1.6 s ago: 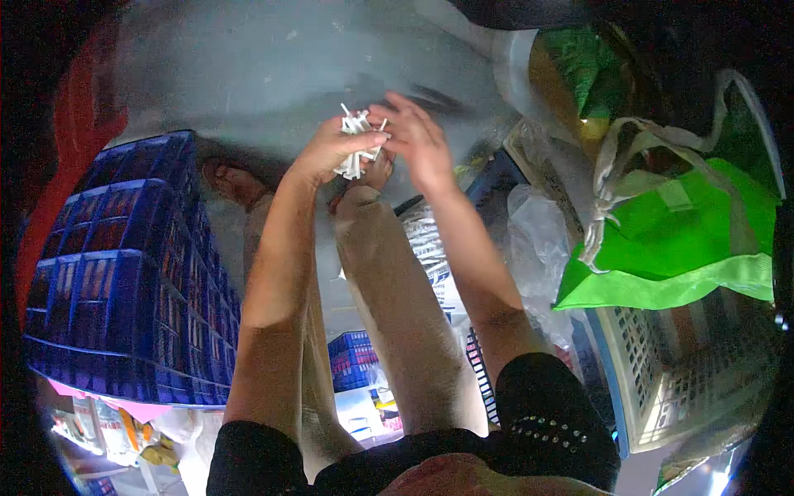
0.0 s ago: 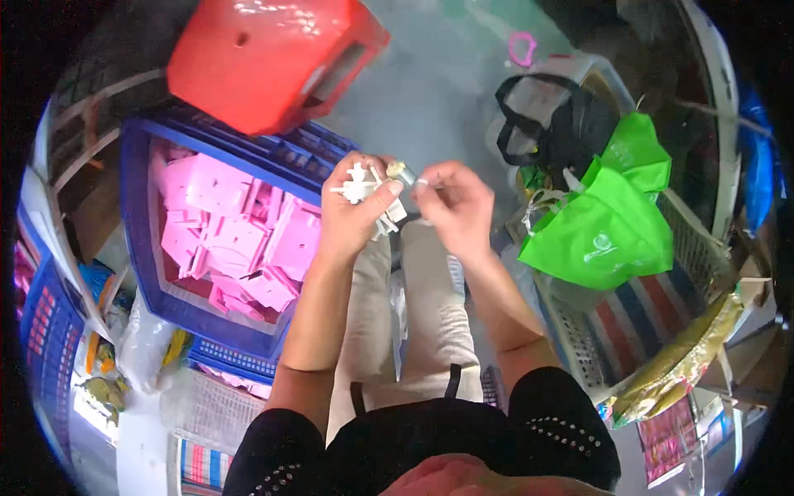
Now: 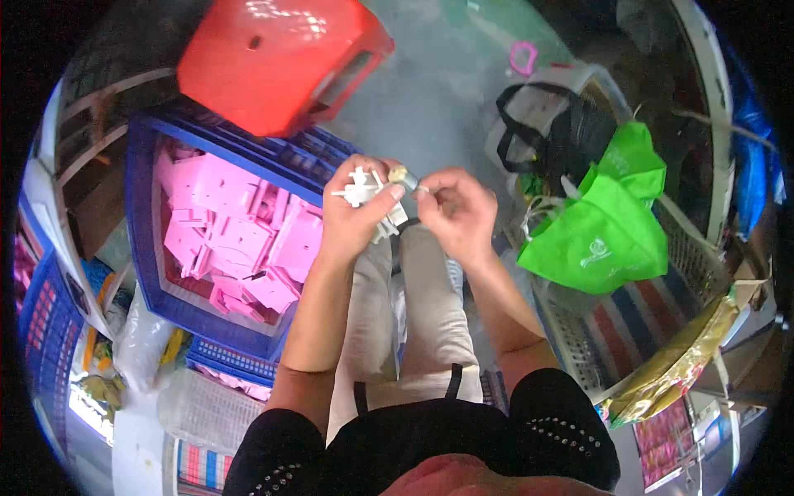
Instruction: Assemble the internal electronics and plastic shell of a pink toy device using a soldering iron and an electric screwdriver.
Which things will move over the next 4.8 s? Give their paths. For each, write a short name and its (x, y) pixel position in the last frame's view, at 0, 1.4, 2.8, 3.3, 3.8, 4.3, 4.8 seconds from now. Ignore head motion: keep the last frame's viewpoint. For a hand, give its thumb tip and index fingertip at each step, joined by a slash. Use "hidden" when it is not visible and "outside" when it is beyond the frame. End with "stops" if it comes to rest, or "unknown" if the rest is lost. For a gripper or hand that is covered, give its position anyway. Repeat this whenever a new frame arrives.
bunch of white plastic parts: (370, 198) (248, 77) hidden hidden hidden hidden hidden
red plastic stool: (283, 64) (283, 64) (283, 64) (283, 64) (283, 64) (291, 54) (299, 54)
left hand: (402, 190)/(382, 180) (247, 52)/(243, 63) unknown

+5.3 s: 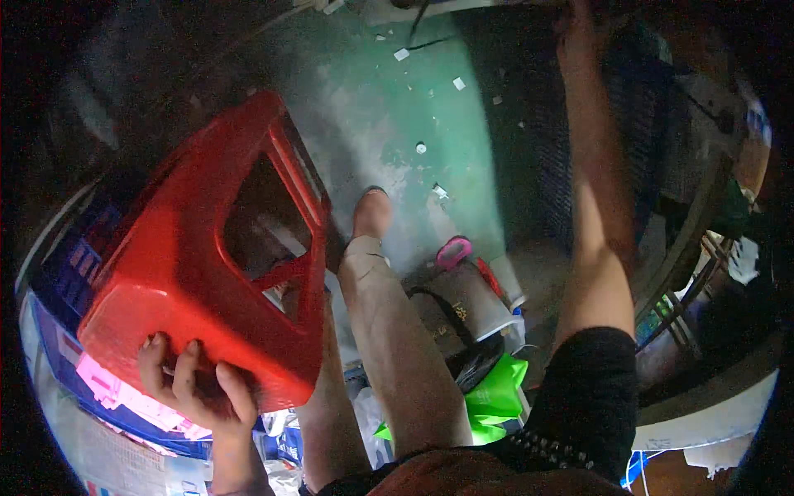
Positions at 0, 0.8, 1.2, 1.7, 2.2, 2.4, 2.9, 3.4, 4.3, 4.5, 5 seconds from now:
red plastic stool: (211, 273) (213, 264) (208, 274) (205, 268) (208, 253) (205, 245) (206, 248) (206, 254) (182, 242) (161, 269) hidden
small blue plastic bin: hidden hidden hidden hidden (462, 373) (494, 378) (494, 334) (502, 336) hidden hidden hidden
left hand: (214, 364)/(185, 341) (203, 368)/(173, 343) (220, 347)/(198, 326) (224, 340)/(199, 318) (199, 297)/(171, 275) (190, 288)/(166, 267) (184, 297)/(154, 272) (199, 291)/(152, 264) (203, 289)/(140, 242) (171, 281)/(138, 251) (96, 289)/(110, 292)
right hand: (551, 25)/(581, 23) (416, 147)/(430, 143) (446, 128)/(439, 128) outside (414, 377)/(421, 372) (451, 374)/(451, 373) (492, 328)/(486, 328) (447, 339)/(448, 336) unknown

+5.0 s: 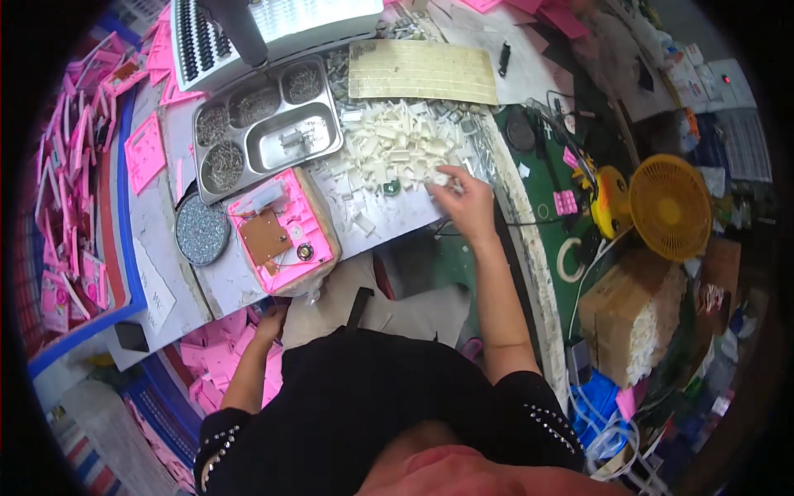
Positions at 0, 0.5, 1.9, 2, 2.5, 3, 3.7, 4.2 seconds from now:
small white plastic gear: (435, 180) (513, 128) hidden hidden hidden hidden hidden hidden
yellow desk fan: (655, 206) (655, 206) (657, 211) (654, 201) (644, 188) (652, 203) (650, 189) (650, 189)
left hand: (284, 309)/(288, 315) (303, 321)/(304, 307) (272, 342)/(265, 326) (272, 341)/(266, 325) (272, 332)/(267, 321) (259, 320)/(258, 313) (288, 276)/(294, 276) (279, 309)/(288, 308)
right hand: (432, 190)/(438, 174) (505, 131)/(518, 121) (601, 213)/(613, 215) (591, 209)/(603, 211) (584, 192)/(593, 194) (584, 199)/(592, 197) (410, 292)/(413, 296) (424, 283)/(427, 282)

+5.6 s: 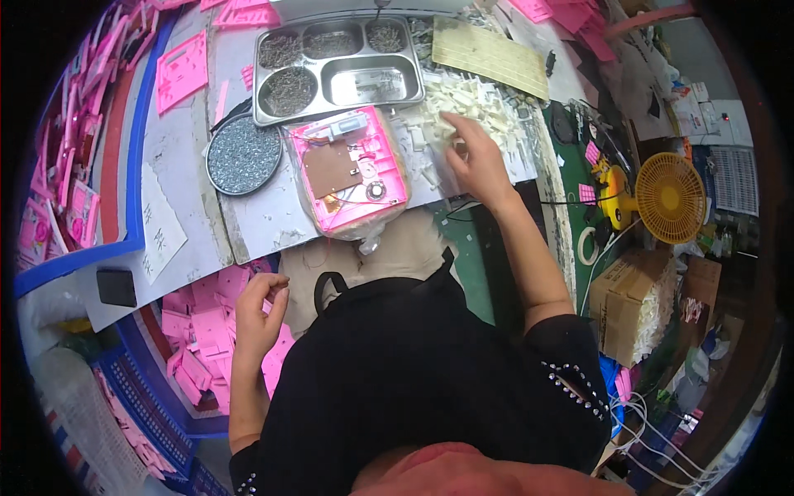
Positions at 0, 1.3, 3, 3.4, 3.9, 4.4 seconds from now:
clear plastic syringe: hidden hidden (449, 225) (419, 246) (447, 231) (461, 219)
left hand: (283, 292)/(283, 283) (351, 191)/(358, 177) (450, 135)/(454, 134) (419, 199)/(416, 203) (422, 181)/(419, 195) (441, 168)/(435, 185)
right hand: (452, 147)/(446, 121) (587, 151)/(582, 116) (467, 132)/(463, 129) (410, 162)/(403, 152) (427, 211)/(417, 221) (443, 202)/(437, 217)

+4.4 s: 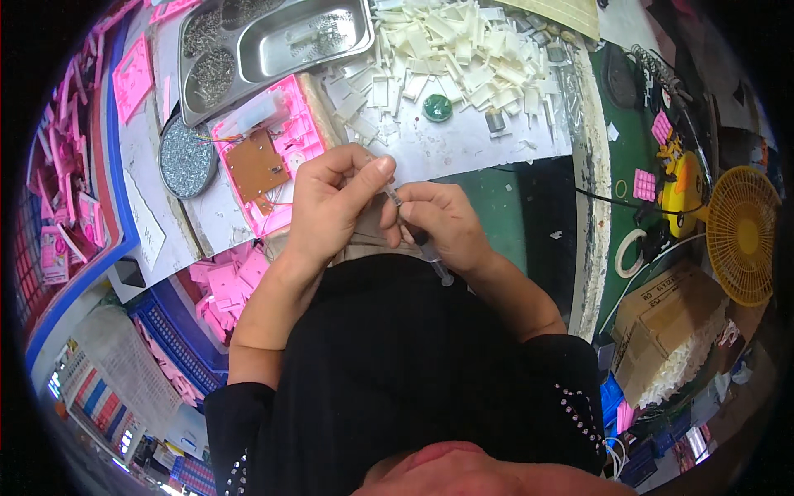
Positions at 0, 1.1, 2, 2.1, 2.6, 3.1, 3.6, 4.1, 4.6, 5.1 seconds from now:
clear plastic syringe: (419, 236) (442, 194) (445, 187) stops
left hand: (388, 162)/(383, 186) (444, 256)/(454, 183) (451, 263)/(466, 188) (451, 263)/(466, 188) (453, 260)/(463, 195) (452, 255)/(466, 194) (451, 252)/(464, 197) stops
right hand: (400, 206)/(388, 227) (453, 139)/(425, 146) stops

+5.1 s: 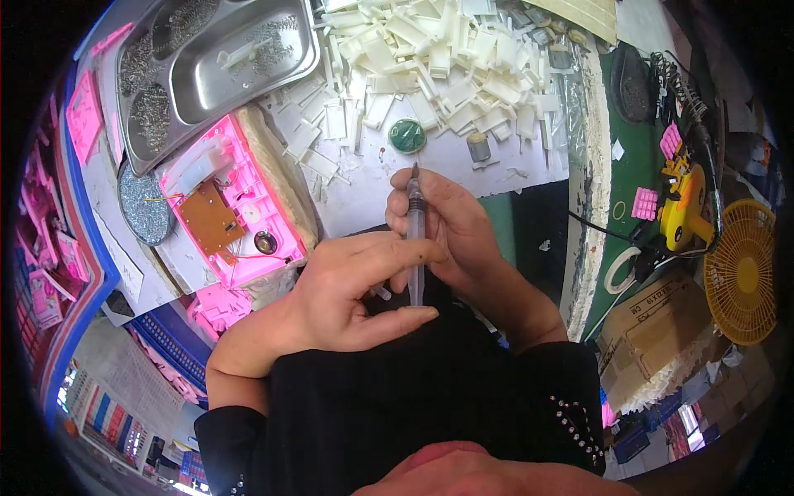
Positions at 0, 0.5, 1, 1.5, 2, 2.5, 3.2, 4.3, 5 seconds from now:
clear plastic syringe: (417, 234) (416, 234) (420, 243) (425, 234) (526, 188) (518, 160) (525, 152) (505, 169) (504, 158)
clear needle cap: (381, 291) (381, 292) (388, 304) (395, 290) (373, 280) (356, 279) (341, 274) (338, 272) (333, 271)
left hand: (422, 311)/(435, 257) (423, 311)/(436, 257) (428, 320)/(444, 266) (436, 317)/(451, 251) (419, 315)/(412, 200) (399, 302)/(395, 204) (379, 287)/(377, 198) (377, 278)/(374, 197) (372, 270)/(370, 197)
right hand: (429, 174)/(394, 180) (429, 176)/(394, 181) (432, 182)/(395, 188) (440, 201)/(423, 173) (477, 176)/(476, 157) (469, 157)/(469, 138) (476, 145)/(475, 132) (451, 161)/(451, 144) (451, 158)/(453, 142)

